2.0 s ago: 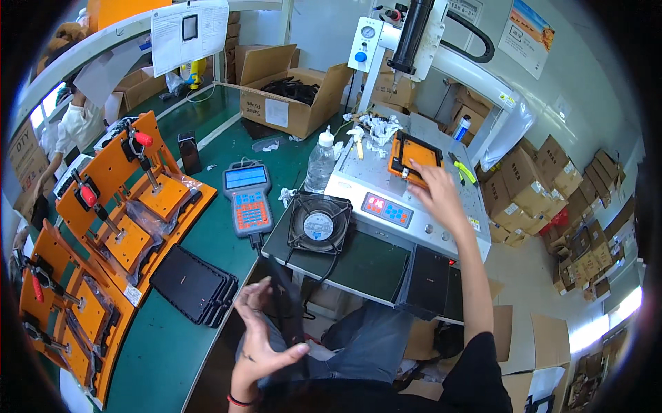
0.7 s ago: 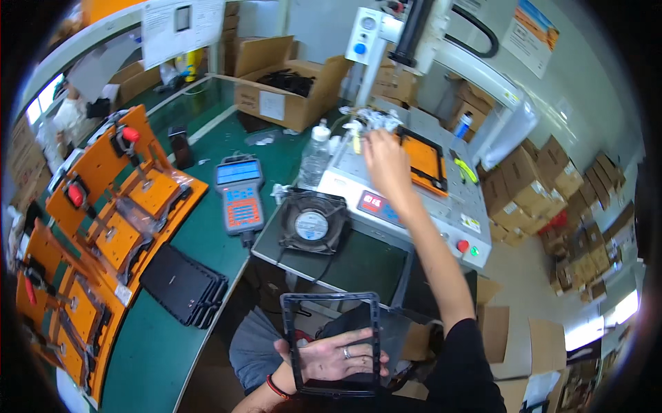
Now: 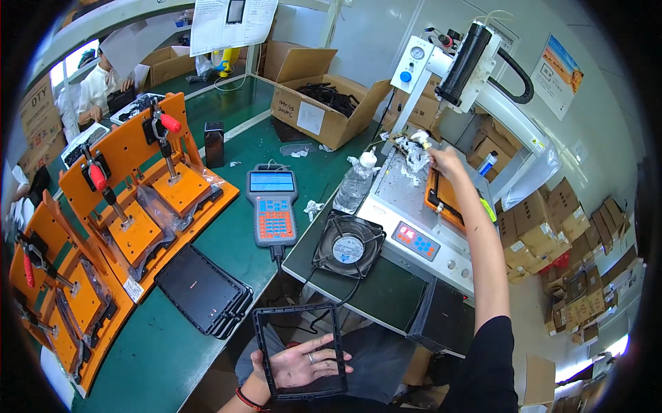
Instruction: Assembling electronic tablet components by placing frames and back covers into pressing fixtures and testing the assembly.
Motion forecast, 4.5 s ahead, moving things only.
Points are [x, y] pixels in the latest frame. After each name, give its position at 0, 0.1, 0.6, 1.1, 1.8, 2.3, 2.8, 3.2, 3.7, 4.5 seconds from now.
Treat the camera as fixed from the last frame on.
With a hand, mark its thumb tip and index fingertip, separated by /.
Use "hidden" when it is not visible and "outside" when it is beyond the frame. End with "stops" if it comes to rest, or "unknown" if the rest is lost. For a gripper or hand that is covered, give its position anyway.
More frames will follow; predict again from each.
black plastic tablet frame: [300, 351] [306, 352] [319, 357] [328, 351] [341, 342] [339, 350] [332, 346] [312, 347] [317, 345] [317, 343]
black tablet back cover: [447, 316] [447, 316] [447, 316] [447, 316] [447, 316] [446, 315] [474, 323] [459, 317] [448, 326] [414, 315]
yellow tool with white wipe tip: [424, 141] [438, 139] [435, 159] [408, 173] stops
left hand: [251, 347]/[337, 337] [257, 348]/[342, 339] [273, 352]/[349, 345] unknown
right hand: [424, 149]/[427, 157] [436, 145]/[437, 152] [425, 159]/[433, 165] [416, 178]/[417, 178] [475, 316]/[487, 295] [427, 336]/[444, 311] [463, 344]/[471, 328] [471, 335]/[478, 321] [437, 352]/[441, 326] [414, 353]/[422, 333]

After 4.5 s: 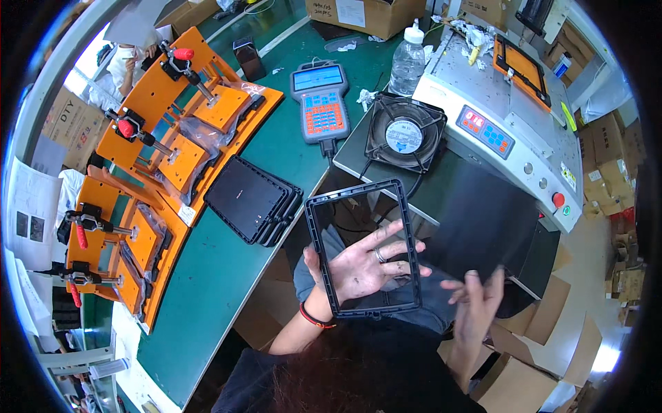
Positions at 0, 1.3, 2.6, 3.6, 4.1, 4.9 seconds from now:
black plastic tablet frame: [363, 249] [366, 248] [379, 261] [358, 212] [292, 132] [271, 117]
black tablet back cover: [482, 225] [396, 254] [379, 261] [360, 214] [292, 132] [271, 117]
red-handled toggle clamp: [179, 60] [179, 60] [179, 60] [179, 60] [179, 60] [178, 44]
left hand: [300, 245]/[404, 222] [313, 242]/[382, 229] [335, 240]/[391, 240] [332, 216]/[311, 186] [240, 95]/[197, 65] [148, 36]/[143, 40]
right hand: [477, 274]/[489, 250] [407, 300]/[394, 288] [420, 309]/[452, 260] [385, 265]/[391, 226] [322, 176]/[318, 194] [283, 134]/[285, 154]

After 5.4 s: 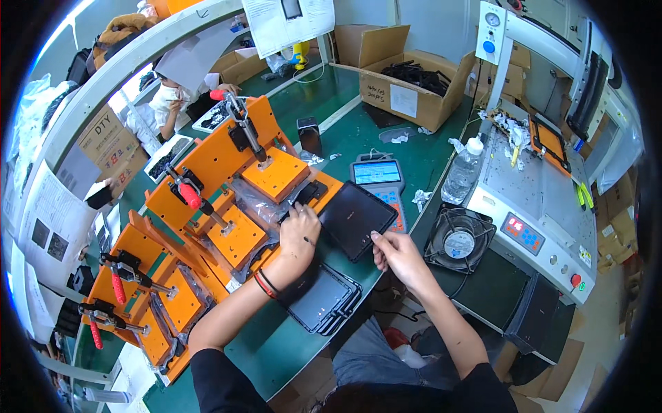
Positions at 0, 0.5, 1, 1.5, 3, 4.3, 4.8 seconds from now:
black plastic tablet frame: [357, 220] [378, 242] [402, 250] [409, 247] [303, 202] hidden hidden
black tablet back cover: [357, 220] [378, 242] [402, 250] [409, 247] [303, 202] hidden hidden
black tablet frame and cover assembly: [306, 196] [307, 189] [309, 191] [305, 206] [304, 289] [296, 287] [280, 285]
red-handled toggle clamp: [234, 107] [234, 107] [234, 107] [234, 107] [234, 107] [247, 118] [253, 130]
left hand: [309, 216]/[304, 207] [305, 199]/[305, 198] [304, 202]/[303, 199] [325, 218]/[329, 203] [333, 327]/[341, 310] [323, 331]/[330, 321] [277, 312]/[272, 301]
right hand: [372, 233]/[374, 255] [414, 244]/[417, 269] [442, 255]/[441, 278] [450, 258]/[447, 281] [305, 196]/[312, 214] [235, 91]/[241, 66] [347, 241]/[343, 240]

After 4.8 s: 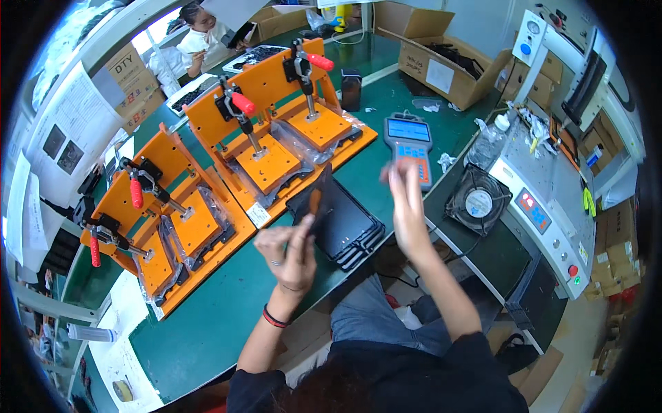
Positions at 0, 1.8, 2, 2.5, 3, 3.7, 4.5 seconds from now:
black plastic tablet frame: [566, 142] [566, 142] [566, 142] [566, 142] [566, 142] [566, 142] [559, 158]
black plastic tablet frame: hidden hidden hidden hidden hidden [505, 337] [508, 350]
black tablet frame and cover assembly: [319, 202] [348, 214] stops
left hand: [305, 236]/[306, 219] [322, 289]/[307, 276] [413, 284]/[415, 272] [495, 239]/[493, 236] [499, 244]/[498, 243] [476, 316]/[478, 317] [569, 165]/[544, 131]
right hand: [389, 171]/[384, 171] [313, 237]/[345, 178] [499, 286]/[513, 262] unknown

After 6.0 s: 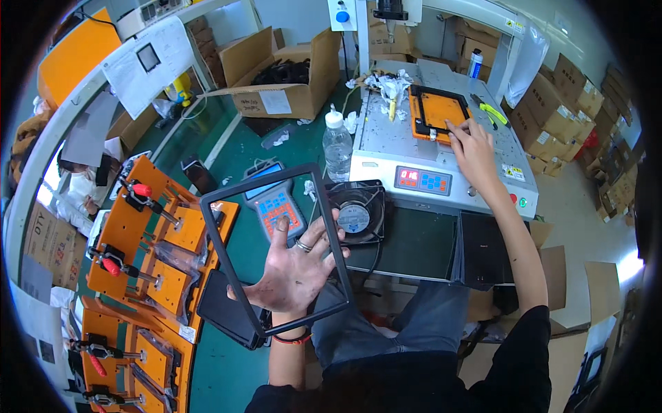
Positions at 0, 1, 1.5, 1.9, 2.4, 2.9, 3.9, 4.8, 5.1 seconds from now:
black plastic tablet frame: [276, 250] [292, 319] [313, 312] [344, 296] [429, 286] [488, 302] [392, 305] [393, 314] [393, 312]
yellow tool with white wipe tip: [392, 107] [406, 52] [362, 115] [393, 113] stops
left hand: [223, 294]/[286, 210] [267, 367]/[297, 301] [292, 354]/[306, 300] [306, 340]/[335, 280] [400, 328]/[426, 274] [444, 359]/[424, 303] [326, 311]/[414, 289] [331, 321]/[417, 295] unknown
right hand: [453, 138]/[450, 127] [401, 66]/[406, 59] [368, 119]/[368, 117] [523, 217]/[529, 199] [516, 266]/[520, 213] [536, 298]/[484, 232] [478, 294]/[481, 273] [479, 286]/[489, 260] [482, 295]/[486, 274]

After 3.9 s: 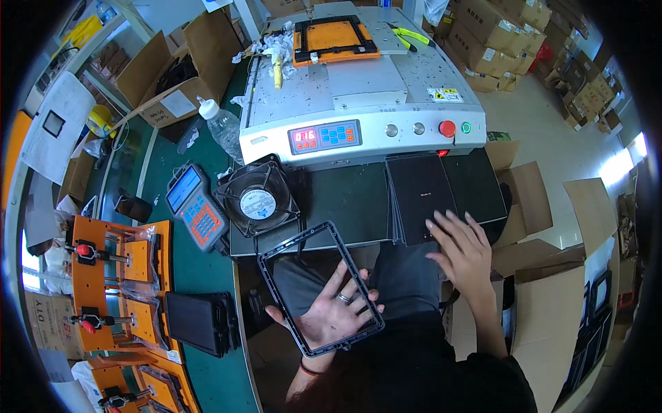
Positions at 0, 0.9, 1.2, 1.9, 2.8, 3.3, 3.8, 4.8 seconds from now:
black plastic tablet frame: [321, 289] [320, 300] [321, 298] [322, 294] [338, 280] [358, 282] [344, 277] [260, 271]
black tablet back cover: [424, 197] [427, 198] [434, 205] [382, 257] [334, 283] [356, 283] [343, 281] [255, 277]
right hand: [435, 246]/[431, 223] [433, 237]/[437, 206] [442, 245]/[438, 222] [414, 294]/[392, 284] [350, 329]/[331, 306] [393, 286]/[387, 255] [374, 286]/[383, 247] [312, 302]/[313, 313]

